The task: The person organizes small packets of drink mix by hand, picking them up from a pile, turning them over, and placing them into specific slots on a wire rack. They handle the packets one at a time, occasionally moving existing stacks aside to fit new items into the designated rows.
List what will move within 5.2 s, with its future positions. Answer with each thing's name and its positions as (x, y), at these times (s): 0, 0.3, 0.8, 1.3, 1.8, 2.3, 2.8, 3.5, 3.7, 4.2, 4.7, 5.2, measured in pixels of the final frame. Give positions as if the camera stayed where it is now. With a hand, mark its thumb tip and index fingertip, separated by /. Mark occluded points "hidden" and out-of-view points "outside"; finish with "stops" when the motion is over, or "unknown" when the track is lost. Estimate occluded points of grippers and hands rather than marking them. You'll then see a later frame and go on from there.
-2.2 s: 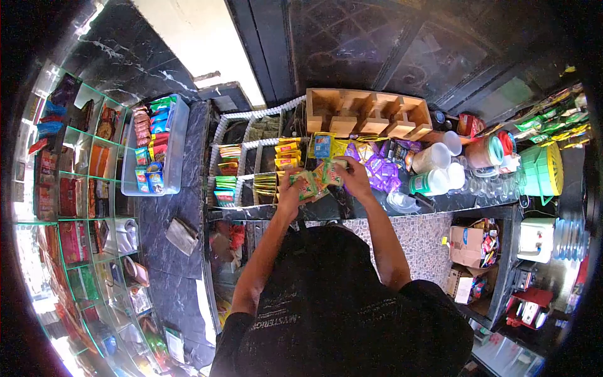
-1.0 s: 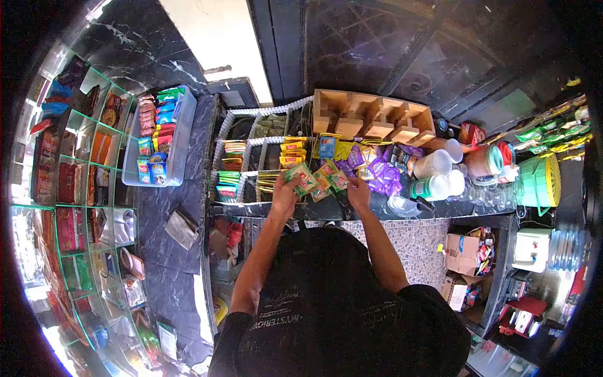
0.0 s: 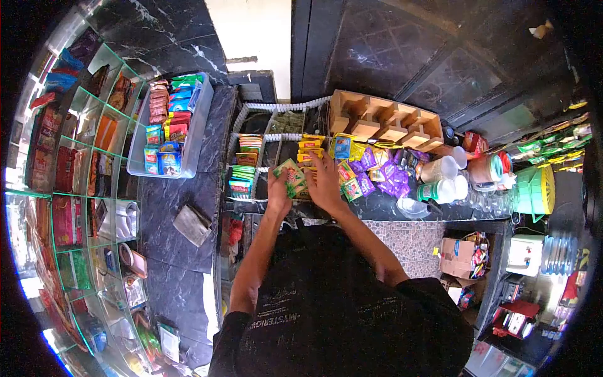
small bunch of green drink packets: (290, 177) (280, 175) (259, 173) (263, 173) (263, 175) (261, 174) (259, 171) (257, 167) (260, 171) (262, 169) (255, 170) (255, 173)
left hand: (283, 168)/(284, 165) (274, 167)/(275, 162) (253, 173)/(251, 165) (254, 177)/(252, 164) (254, 176)/(255, 165) (251, 178)/(255, 169) (256, 181)/(255, 168) (252, 171)/(252, 173) (249, 169)/(251, 170) (260, 173)/(258, 169) (252, 180)/(246, 173) (255, 179)/(249, 172)
right hand: (307, 169)/(312, 154) (288, 177)/(292, 172) (263, 181)/(268, 171) (263, 176)/(267, 168) (269, 176)/(271, 169) (268, 178)/(270, 171) (270, 177)/(271, 174) (258, 169)/(258, 155) (268, 170)/(263, 155) (263, 172)/(268, 159) (255, 172)/(263, 169) (267, 175)/(270, 173)

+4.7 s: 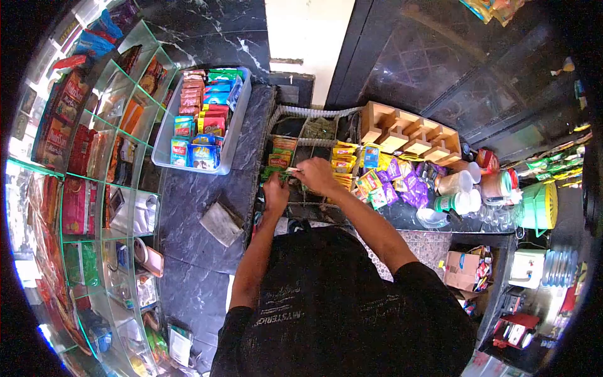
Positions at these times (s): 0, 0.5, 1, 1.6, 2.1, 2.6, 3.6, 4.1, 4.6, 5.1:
small bunch of green drink packets: (291, 172) (290, 175) hidden hidden hidden hidden hidden hidden (299, 169) (306, 172)
left hand: (287, 182)/(281, 175) (289, 182)/(283, 174) (288, 181)/(286, 175) (286, 180)/(283, 175) (298, 180)/(299, 165) (294, 177)/(297, 168) (290, 169)/(290, 164) (288, 171)/(288, 168) (290, 174)/(289, 165) (304, 169)/(299, 163)
right hand: (294, 174)/(300, 171) (302, 178)/(305, 177) (301, 175)/(303, 175) (296, 177)/(297, 177) (311, 180)/(311, 166) (306, 179)/(306, 174) (297, 174)/(302, 166) (299, 173)/(301, 167) (300, 172)/(308, 160) (307, 158)/(305, 157)

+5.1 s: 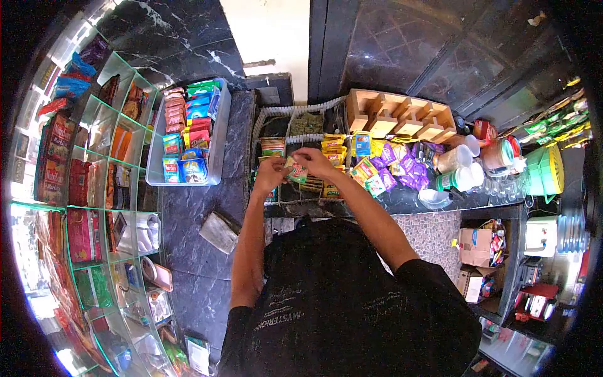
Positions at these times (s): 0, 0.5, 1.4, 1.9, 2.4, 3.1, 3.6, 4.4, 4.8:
left hand: (292, 168)/(288, 162) (281, 172)/(274, 171) (279, 182)/(278, 178) (281, 172)/(280, 161) (277, 177)/(278, 168) (277, 171)/(277, 164) (280, 176)/(279, 166) (352, 165)/(346, 172) (376, 177)/(369, 179)
right hand: (294, 156)/(293, 156) (293, 172)/(291, 164) (293, 180)/(295, 179) (289, 174)/(288, 163) (291, 175)/(293, 174) (289, 173)/(290, 173) (292, 179)/(291, 170) (371, 174)/(379, 167) (378, 188)/(388, 174)

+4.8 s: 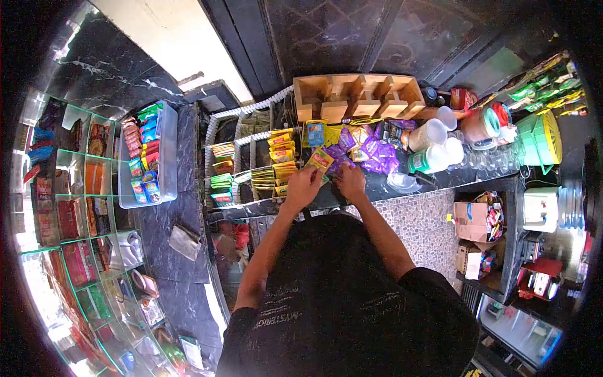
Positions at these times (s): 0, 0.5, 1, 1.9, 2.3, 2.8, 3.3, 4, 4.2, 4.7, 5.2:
green and pink drink packet: (329, 178) (327, 179) (320, 172) (256, 184) (246, 183) (239, 184) (237, 180) hidden hidden hidden hidden
left hand: (321, 172)/(315, 174) (322, 164)/(323, 170) (313, 168)/(314, 174) (247, 195)/(244, 180) (237, 195)/(229, 181) (233, 194)/(230, 189) (235, 195)/(233, 188) (233, 185)/(228, 165) (232, 181)/(229, 162) stops
right hand: (335, 179)/(344, 163) (331, 169)/(332, 170) (327, 172)/(330, 167) (262, 188)/(265, 174) (251, 186)/(253, 176) (246, 185)/(243, 179) (247, 186)/(247, 185) (242, 180)/(243, 173) stops

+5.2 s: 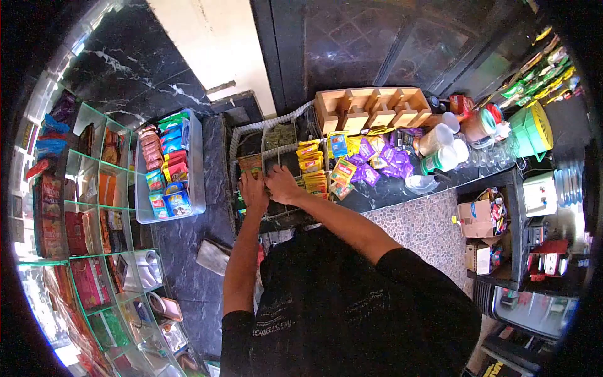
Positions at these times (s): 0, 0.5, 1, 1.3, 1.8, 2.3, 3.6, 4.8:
orange and green drink packet: (341, 189) (341, 189) hidden hidden hidden hidden (346, 178) (349, 179)
pale orange drink packets: hidden hidden hidden (375, 151) (373, 152) (376, 153) (361, 183) (367, 179)
pile of purple drink packets: (389, 161) (389, 161) (380, 160) (376, 164) stops
left hand: (262, 191)/(257, 172) (291, 175)/(284, 160) (364, 188)/(362, 163) (360, 197)/(357, 171) (361, 195)/(355, 171) (365, 184)/(359, 166) (360, 185)/(348, 171) (358, 183)/(348, 172)
right hand: (275, 190)/(272, 183) (364, 163)/(382, 149) (366, 174)/(372, 160) (379, 162)/(388, 149) (382, 164)/(394, 151) (394, 154)/(400, 149) (389, 158)/(390, 151) (372, 184)/(378, 170)

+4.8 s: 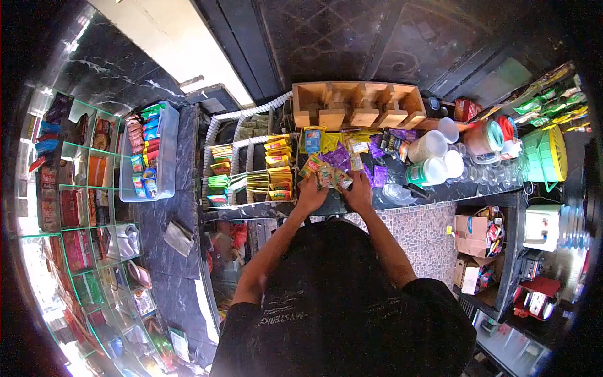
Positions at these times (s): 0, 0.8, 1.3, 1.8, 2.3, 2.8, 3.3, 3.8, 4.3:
left hand: (326, 184)/(317, 171) (237, 190)/(232, 179) (237, 190)/(234, 182) (233, 191)/(231, 184) (234, 189)/(235, 180) (233, 197)/(229, 189) (226, 194)/(225, 190) stops
right hand: (340, 188)/(350, 173) (278, 184)/(277, 172) (274, 191)/(274, 180) (254, 207)/(252, 197) (247, 200)/(243, 188) (242, 186)/(235, 175) (232, 189)/(219, 171) (228, 177)/(225, 168) (227, 177)/(220, 166)

